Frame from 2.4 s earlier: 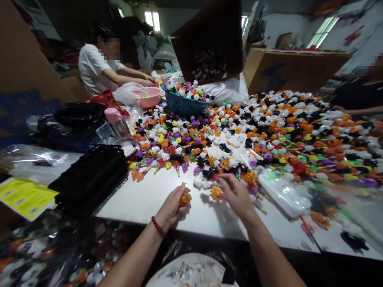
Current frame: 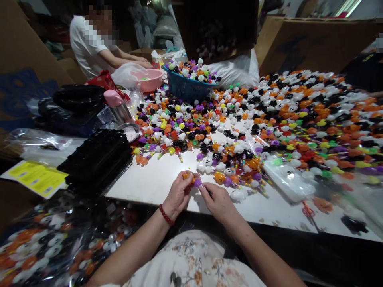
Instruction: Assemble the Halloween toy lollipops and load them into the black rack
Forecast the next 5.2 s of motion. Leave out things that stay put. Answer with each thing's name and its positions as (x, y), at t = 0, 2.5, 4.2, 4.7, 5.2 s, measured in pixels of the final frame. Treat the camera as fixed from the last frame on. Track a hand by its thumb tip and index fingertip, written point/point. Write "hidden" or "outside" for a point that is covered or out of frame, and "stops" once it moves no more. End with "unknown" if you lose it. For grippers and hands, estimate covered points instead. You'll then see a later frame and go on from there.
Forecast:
white ghost head: hidden (197, 128) (195, 142) stops
orange-topped lollipop stick: hidden hidden (205, 131) (203, 139) (203, 141)
left hand: (193, 175)/(193, 175) (190, 132)/(194, 130) (191, 135)/(195, 142) (193, 135)/(196, 143) (194, 135)/(196, 142)
right hand: (201, 187)/(201, 196) (195, 125)/(194, 124) (208, 127)/(211, 130) (204, 136)/(208, 139) (203, 140)/(207, 142)

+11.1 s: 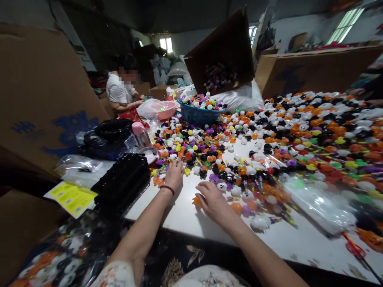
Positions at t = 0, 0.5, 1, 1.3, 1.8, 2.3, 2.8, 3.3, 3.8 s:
white ghost head: hidden (161, 187) (166, 195) (177, 194) (185, 200) hidden hidden hidden hidden
red-topped lollipop stick: hidden (179, 173) (178, 182) (185, 192) (189, 200) hidden hidden hidden hidden
white ghost head: hidden hidden hidden hidden hidden hidden hidden (192, 176) (201, 197)
red-topped lollipop stick: hidden hidden hidden hidden hidden hidden (223, 172) (213, 189) (208, 200)
left hand: (183, 171)/(184, 163) (164, 177)/(165, 178) (163, 190)/(166, 194) (175, 189)/(176, 196) (181, 194)/(184, 202) (189, 179)/(189, 184) (193, 178)/(199, 171) (190, 175)/(190, 173) (206, 200)/(210, 196)
right hand: (198, 193)/(194, 190) (182, 176)/(182, 177) (179, 185)/(178, 180) (188, 194)/(185, 192) (191, 201)/(188, 203) (232, 172)/(234, 168) (224, 177)/(223, 168) (216, 193)/(211, 187) (212, 200)/(206, 193)

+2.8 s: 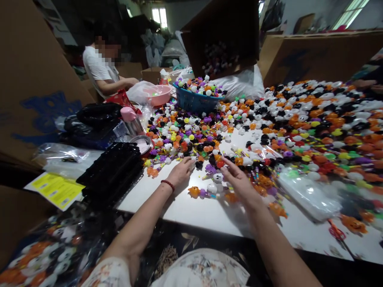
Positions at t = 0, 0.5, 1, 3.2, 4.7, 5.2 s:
white ghost head: hidden (188, 168) (198, 190) (167, 225) (188, 224) (195, 217)
red-topped lollipop stick: (220, 163) (210, 181) (204, 192) (174, 223) (198, 226) hidden
left hand: (189, 169)/(195, 162) (186, 166)/(186, 164) (202, 193)/(207, 188) (163, 217)/(163, 209) (192, 226)/(193, 225) (193, 215)/(197, 220)
right hand: (222, 169)/(221, 160) (213, 185)/(208, 178) (208, 192)/(202, 185) (174, 224)/(173, 216) (201, 224)/(200, 225) (205, 211)/(203, 209)

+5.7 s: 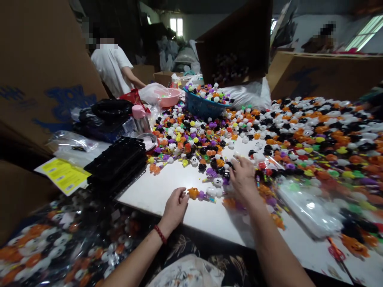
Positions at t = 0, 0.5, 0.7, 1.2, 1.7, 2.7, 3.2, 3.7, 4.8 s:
black toy head: hidden (186, 174) (174, 182) (177, 185) (180, 188) (180, 188) (178, 188) (180, 189) hidden
orange-topped lollipop stick: hidden hidden hidden hidden (186, 181) (185, 186) (183, 184) (184, 188) (212, 167)
left hand: (188, 195)/(187, 191) (179, 183)/(177, 176) (178, 181)/(177, 176) (174, 180)/(180, 179) (177, 182)/(181, 188) (176, 179)/(180, 188) (173, 179)/(177, 187) (176, 180)/(179, 188) (177, 180)/(180, 182)
right hand: (229, 168)/(228, 160) (186, 176)/(184, 171) (188, 174)/(184, 170) (191, 167)/(193, 167) (185, 179)/(190, 180) (184, 187)/(188, 187) (186, 184)/(187, 185) (181, 189)/(186, 191) (215, 172)/(214, 170)

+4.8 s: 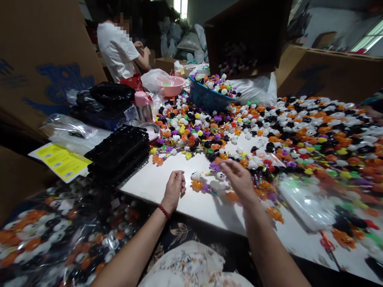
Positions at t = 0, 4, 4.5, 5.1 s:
right hand: (221, 166)/(219, 164) outside/(341, 206) unknown

